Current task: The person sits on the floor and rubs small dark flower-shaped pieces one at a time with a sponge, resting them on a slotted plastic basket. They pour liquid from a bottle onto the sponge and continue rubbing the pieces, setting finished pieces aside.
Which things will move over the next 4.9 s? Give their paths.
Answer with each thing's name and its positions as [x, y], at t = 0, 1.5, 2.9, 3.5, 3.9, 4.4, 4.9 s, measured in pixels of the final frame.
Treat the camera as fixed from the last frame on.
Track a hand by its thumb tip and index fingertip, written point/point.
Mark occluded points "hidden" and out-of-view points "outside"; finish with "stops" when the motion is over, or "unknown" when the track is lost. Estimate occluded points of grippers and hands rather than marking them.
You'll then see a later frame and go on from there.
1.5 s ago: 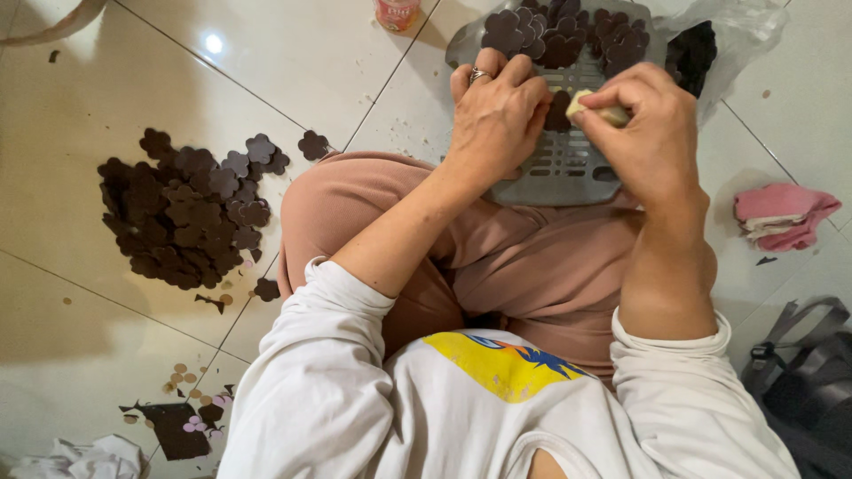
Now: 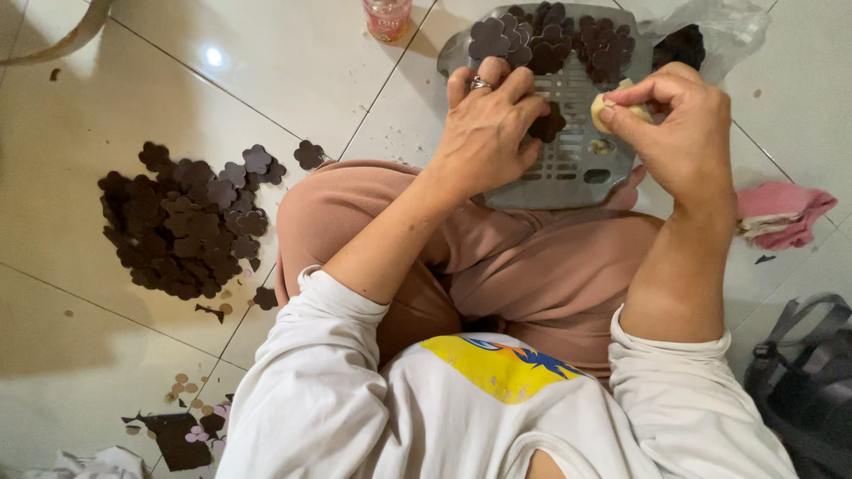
pale yellow sponge: [610, 110] [603, 108] [601, 104] [614, 90] [565, 114] [561, 112] [583, 127]
dark brown flower-shaped piece: [546, 122] [550, 124] [555, 134] [566, 145] [550, 133] stops
left hand: [534, 144]/[540, 117] [543, 142]/[550, 117] [547, 148]/[545, 138] [553, 138]/[548, 131] [537, 120]/[530, 116] [530, 124]/[527, 123] [533, 125]/[528, 124]
right hand: [609, 114]/[616, 105] [601, 108]/[611, 97] [601, 106]/[609, 95] [613, 90]/[620, 81] [560, 115]/[568, 101] [555, 119]/[561, 111] [562, 126]/[570, 118]

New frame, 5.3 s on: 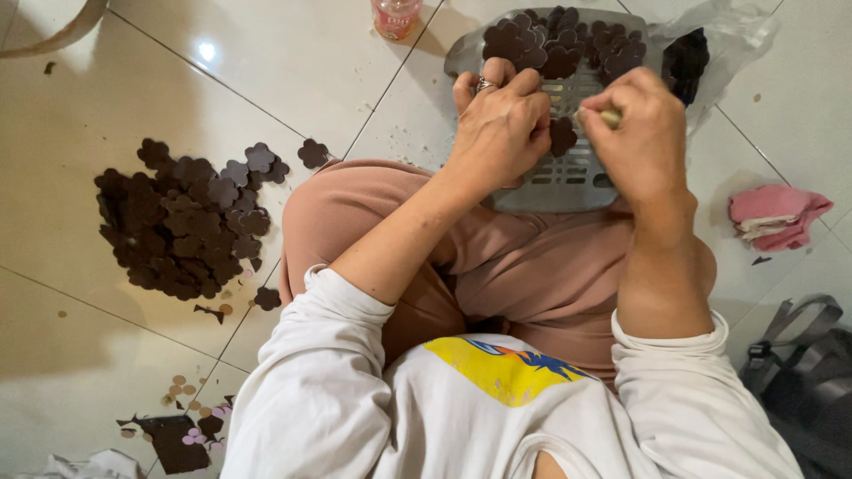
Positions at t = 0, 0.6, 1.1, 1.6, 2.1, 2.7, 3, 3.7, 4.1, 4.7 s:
pale yellow sponge: [600, 118] [575, 137] [602, 138] [622, 107] [569, 155] [580, 150] [597, 124] [569, 139] [575, 169] [591, 154]
left hand: [539, 129]/[534, 129] [538, 127]/[534, 128] [543, 134]/[547, 120] [548, 125]/[547, 110] [542, 116]/[531, 115] [543, 117]/[527, 117] [543, 126]/[541, 115] [535, 139]/[553, 116] [534, 143]/[553, 116] [536, 142]/[542, 113]
right hand: [584, 110]/[592, 107] [565, 138]/[570, 129] [601, 135]/[608, 132] [623, 104]/[631, 97] [558, 159]/[561, 150] [581, 152]/[589, 142] [589, 119]/[603, 113] [563, 147]/[572, 133] [571, 165]/[575, 152] [586, 155]/[595, 145]

